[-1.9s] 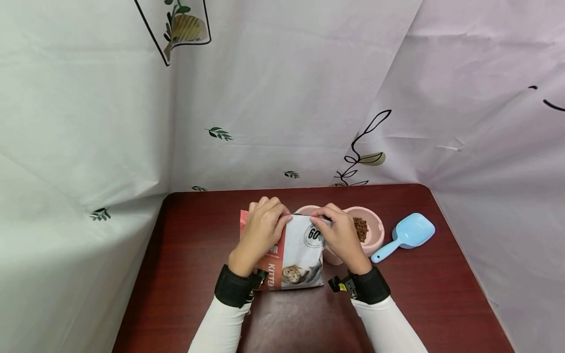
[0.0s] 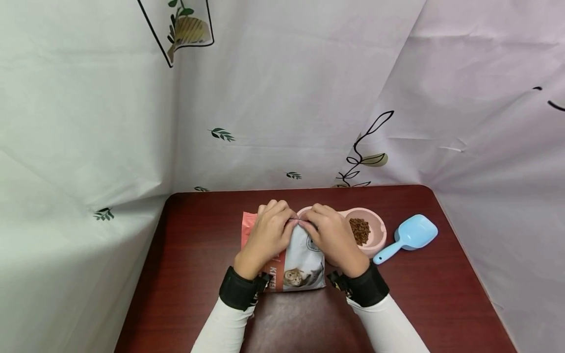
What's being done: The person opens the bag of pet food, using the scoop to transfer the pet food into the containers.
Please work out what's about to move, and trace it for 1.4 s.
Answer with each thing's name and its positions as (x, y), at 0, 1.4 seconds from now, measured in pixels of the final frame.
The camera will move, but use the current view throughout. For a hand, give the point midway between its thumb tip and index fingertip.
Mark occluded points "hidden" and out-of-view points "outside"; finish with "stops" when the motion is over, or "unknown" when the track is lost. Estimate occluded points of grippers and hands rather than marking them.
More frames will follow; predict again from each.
right hand: (302, 224) (320, 235)

